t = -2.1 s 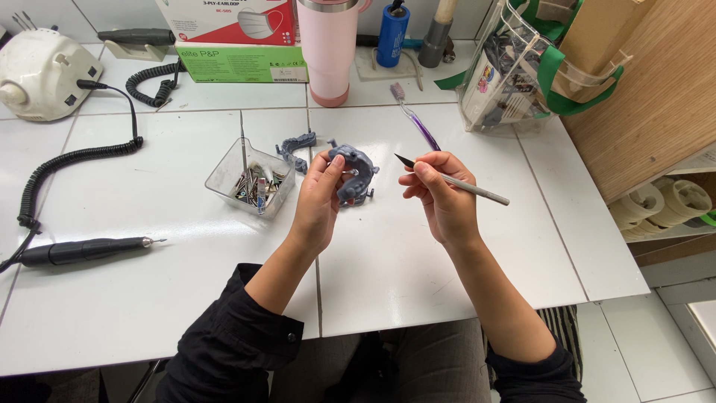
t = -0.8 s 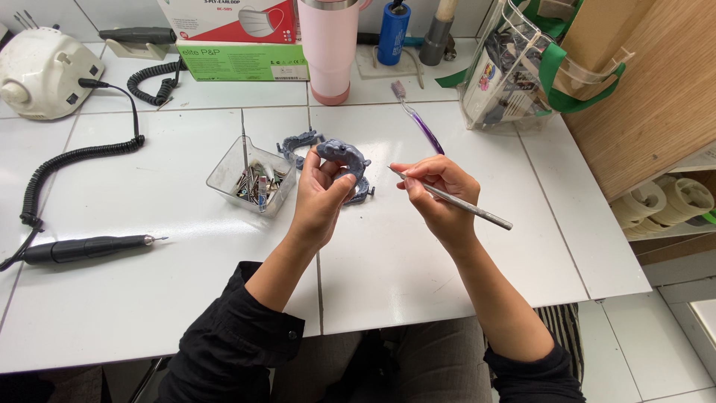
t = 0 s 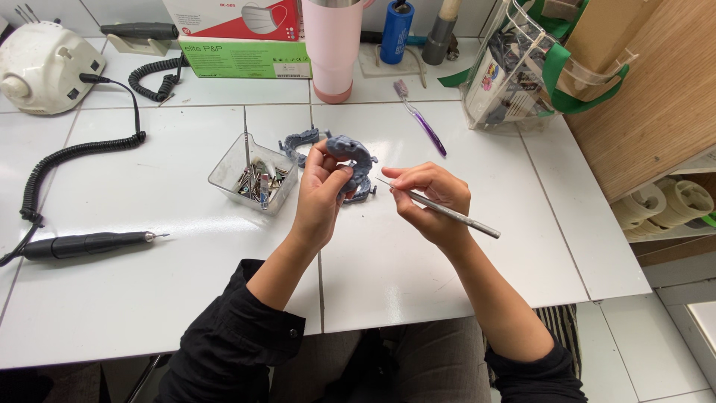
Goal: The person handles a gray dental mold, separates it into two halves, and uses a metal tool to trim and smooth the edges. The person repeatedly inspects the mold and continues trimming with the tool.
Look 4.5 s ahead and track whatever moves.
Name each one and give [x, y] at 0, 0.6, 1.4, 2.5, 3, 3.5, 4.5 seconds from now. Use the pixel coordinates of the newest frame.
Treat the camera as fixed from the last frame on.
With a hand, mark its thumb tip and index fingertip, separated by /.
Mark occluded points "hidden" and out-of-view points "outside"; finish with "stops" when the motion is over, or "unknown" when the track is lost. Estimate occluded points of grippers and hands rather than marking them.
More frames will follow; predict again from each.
gray dental mold half: [351, 158] [348, 159] [335, 191] [352, 197] stops
metal craft knife: [441, 208] [432, 209] [438, 195] [429, 227] stops
left hand: [345, 167]/[344, 144] [340, 167]/[339, 146] [321, 149]/[355, 171] [342, 163]/[357, 174] [321, 178]/[337, 172] stops
right hand: [395, 189]/[399, 187] [389, 187]/[394, 183] [398, 187]/[401, 180] [382, 213]/[385, 212] stops

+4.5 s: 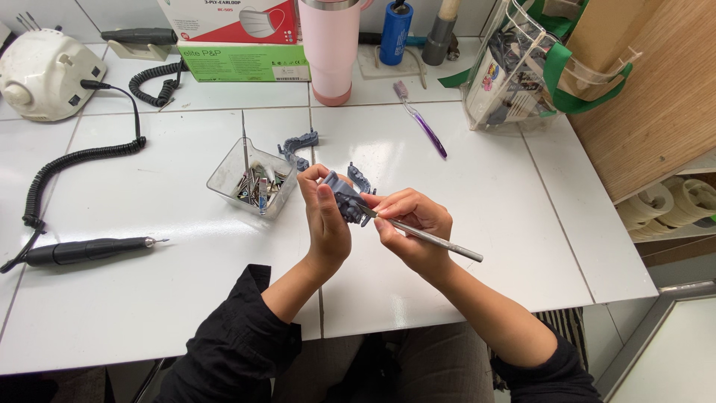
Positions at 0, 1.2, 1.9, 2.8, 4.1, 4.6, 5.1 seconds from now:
metal craft knife: [424, 235] [428, 240] [429, 230] [428, 232] [427, 226] [424, 206] [423, 201]
left hand: [320, 188]/[332, 178] [327, 184]/[342, 181] [328, 185]/[342, 179] [330, 181]/[352, 183] [335, 182]/[359, 185] [323, 188]/[359, 186] [325, 186]/[359, 189]
right hand: [379, 218]/[384, 216] [380, 220]/[387, 221] [384, 216]/[388, 216] [385, 218]/[387, 220] [382, 212]/[385, 214] [385, 206]/[384, 200] [387, 202]/[387, 198]

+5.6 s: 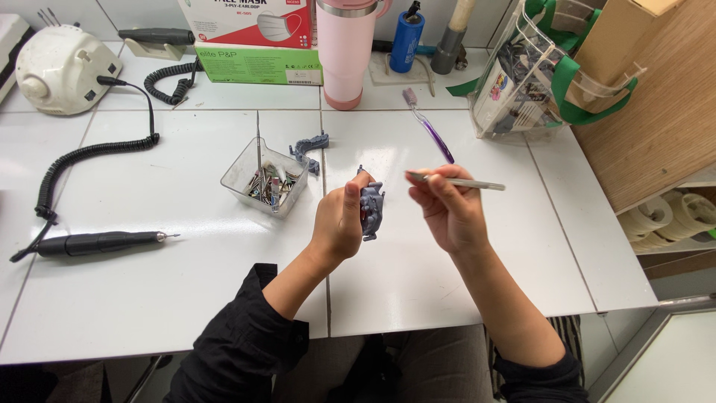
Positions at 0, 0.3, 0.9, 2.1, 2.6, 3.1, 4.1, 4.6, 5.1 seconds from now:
gray dental mold half: [370, 209] [370, 189] [382, 171] [379, 175] [378, 173] [378, 175] [378, 175] [383, 175] [374, 168]
metal craft knife: [456, 181] [460, 176] [453, 221] [449, 215] [450, 216] [450, 212] [451, 209] [452, 201] [468, 190]
left hand: [347, 181]/[372, 201] [356, 177]/[368, 173] [387, 188]/[368, 175] [396, 200]/[371, 187] [393, 198]/[368, 193] [394, 198]/[370, 195] [393, 196]/[367, 196] [396, 198]/[370, 195] [366, 173]/[365, 160]
right hand: [432, 180]/[430, 177] [441, 169]/[439, 164] [409, 200]/[411, 196] [409, 200]/[408, 199] [409, 201]/[407, 201] [408, 201]/[407, 201] [408, 202]/[406, 200] [418, 199]/[415, 196] [439, 181]/[439, 175]

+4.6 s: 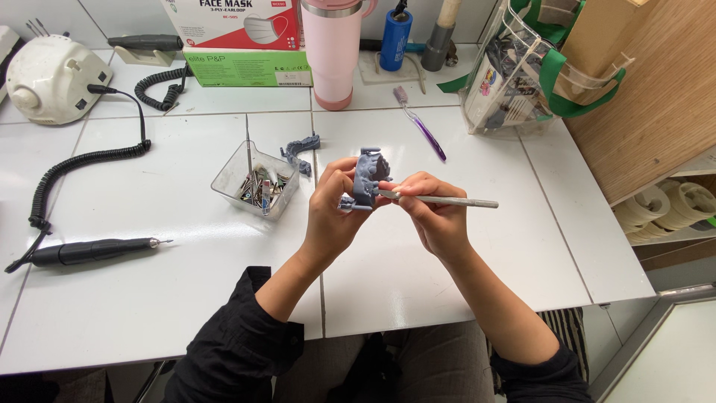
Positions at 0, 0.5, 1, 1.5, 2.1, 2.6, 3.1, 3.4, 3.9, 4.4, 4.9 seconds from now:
gray dental mold half: [370, 176] [361, 168] [359, 190] [360, 195] [359, 195] [361, 197] [363, 198] [363, 198] [363, 198] [363, 198] [354, 183]
metal craft knife: [439, 199] [454, 188] [443, 209] [437, 209] [437, 209] [436, 206] [434, 204] [434, 203] [432, 203] [445, 181] [410, 181]
left hand: [384, 198]/[358, 196] [354, 174]/[353, 161] [349, 178]/[355, 177] [353, 186]/[360, 183] [353, 186]/[359, 184] [358, 190]/[363, 185] [346, 181]/[364, 189] [348, 181]/[363, 189] [344, 182]/[364, 185] [359, 186]/[363, 189] [369, 192]/[356, 175]
right hand: [405, 198]/[402, 196] [426, 180]/[426, 175] [404, 196]/[404, 192] [395, 201]/[394, 200] [396, 201]/[395, 200] [395, 200]/[394, 195] [397, 199]/[396, 194] [397, 200]/[397, 196] [395, 200]/[393, 193] [430, 169]/[427, 161] [397, 172]/[400, 176]

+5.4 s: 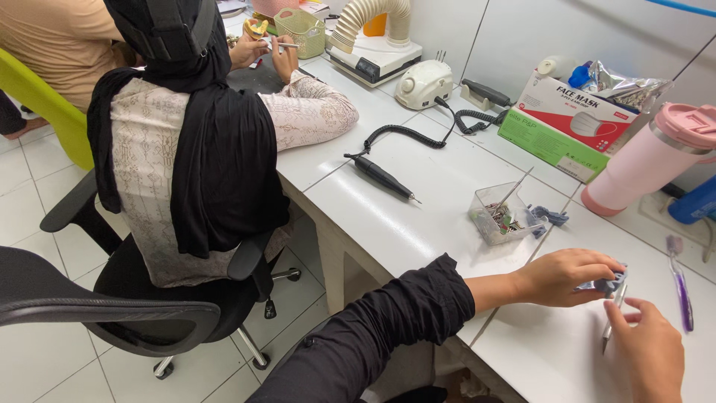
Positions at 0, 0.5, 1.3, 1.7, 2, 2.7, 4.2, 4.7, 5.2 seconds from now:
gray dental mold half: [604, 282] [611, 282] [607, 273] [607, 264] [603, 261] [592, 244] [604, 264] stops
gray dental mold half: hidden hidden hidden [652, 291] [642, 287] [644, 278] [608, 287] stops
metal craft knife: [613, 315] [618, 320] [629, 332] stops
left hand: [603, 294]/[612, 280] [608, 298]/[616, 279] [619, 291]/[614, 266] [617, 284]/[608, 255] [612, 280]/[604, 253] [595, 253]/[592, 234] [598, 261]/[609, 258] stops
right hand: [608, 307]/[627, 305] [576, 308]/[590, 294] [626, 297]/[622, 293] [669, 297]/[660, 287] [648, 295]/[651, 283] [648, 286]/[646, 273] [627, 287]/[641, 273] stops

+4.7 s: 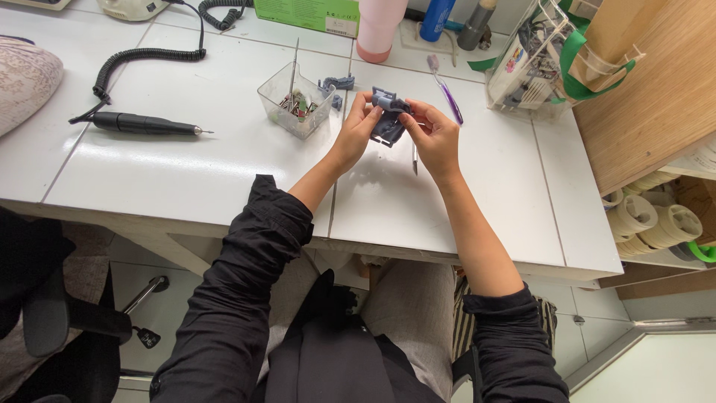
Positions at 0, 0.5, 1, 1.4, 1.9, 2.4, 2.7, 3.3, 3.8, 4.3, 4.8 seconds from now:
left hand: [378, 108]/[383, 101] [378, 107]/[382, 100] [383, 113]/[385, 99] [383, 117]/[385, 98] [394, 126]/[385, 103] [385, 119]/[387, 116] [385, 122]/[374, 97] [389, 127]/[368, 76] [380, 125]/[388, 103] [379, 125]/[393, 100] [380, 136]/[379, 106]
right hand: [402, 117]/[406, 101] [402, 116]/[406, 100] [401, 116]/[405, 103] [401, 115]/[405, 104] [406, 114]/[403, 101] [382, 144]/[390, 105] [393, 130]/[408, 91] [396, 129]/[408, 100] [399, 133]/[408, 99] [397, 132]/[401, 103] [394, 132]/[400, 105]

